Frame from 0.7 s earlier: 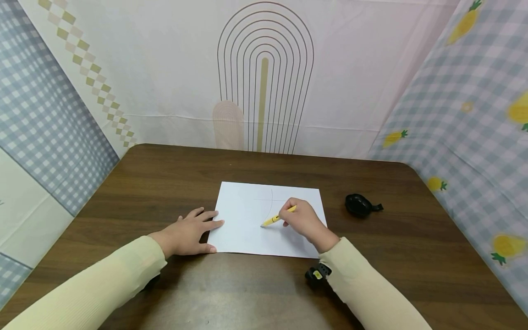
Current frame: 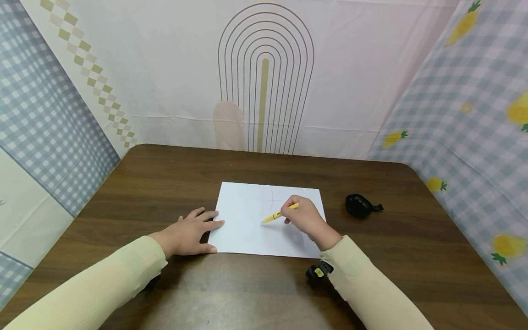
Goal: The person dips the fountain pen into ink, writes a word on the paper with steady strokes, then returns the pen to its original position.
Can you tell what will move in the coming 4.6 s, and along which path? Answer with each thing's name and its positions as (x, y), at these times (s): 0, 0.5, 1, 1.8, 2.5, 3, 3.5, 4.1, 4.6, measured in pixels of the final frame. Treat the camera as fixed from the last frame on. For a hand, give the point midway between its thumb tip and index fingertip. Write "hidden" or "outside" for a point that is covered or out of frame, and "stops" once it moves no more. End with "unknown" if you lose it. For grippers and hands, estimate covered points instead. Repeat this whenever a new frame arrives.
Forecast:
yellow fountain pen: (280, 214) (286, 209) (287, 205) (288, 202) (290, 199) stops
right hand: (285, 211) (290, 207) (291, 203) (292, 200) (293, 197) stops

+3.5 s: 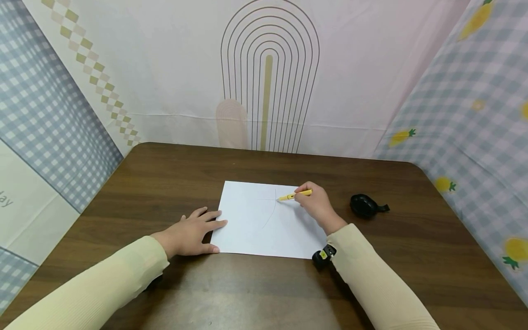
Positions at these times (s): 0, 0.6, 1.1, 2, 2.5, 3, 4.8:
yellow fountain pen: (295, 195) (294, 195) (294, 197) (296, 199) (298, 200) (301, 202) (308, 211)
right hand: (297, 194) (297, 195) (297, 196) (300, 197) (302, 199) (304, 200) (313, 210)

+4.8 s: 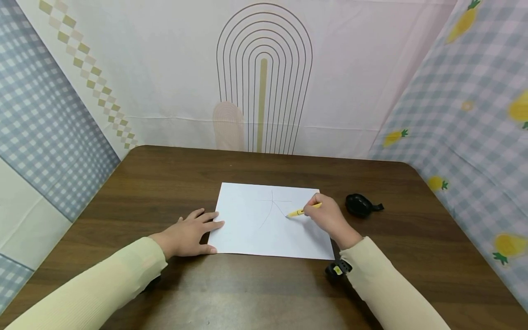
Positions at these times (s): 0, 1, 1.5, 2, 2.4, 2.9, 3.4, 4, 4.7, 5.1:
yellow fountain pen: (304, 211) (310, 215) (314, 217) (316, 218) (318, 211) (328, 201) (336, 197) (348, 193) (363, 192) (367, 192)
right hand: (308, 210) (315, 213) (318, 214) (320, 216) (322, 208) (331, 199) (339, 195) (350, 191) (364, 190) (368, 190)

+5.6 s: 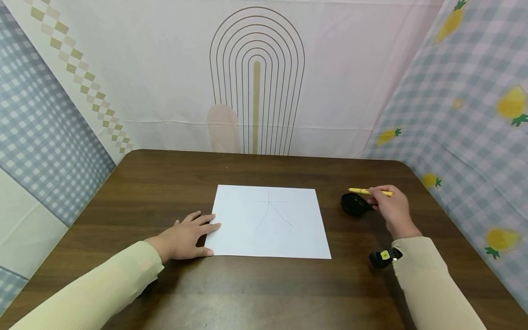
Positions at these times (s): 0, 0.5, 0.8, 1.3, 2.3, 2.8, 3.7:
yellow fountain pen: (370, 192) (380, 194) (380, 196) (382, 197) (386, 202) (387, 207) (385, 213)
right hand: (372, 189) (379, 192) (380, 196) (384, 198) (388, 201) (389, 206) (384, 214)

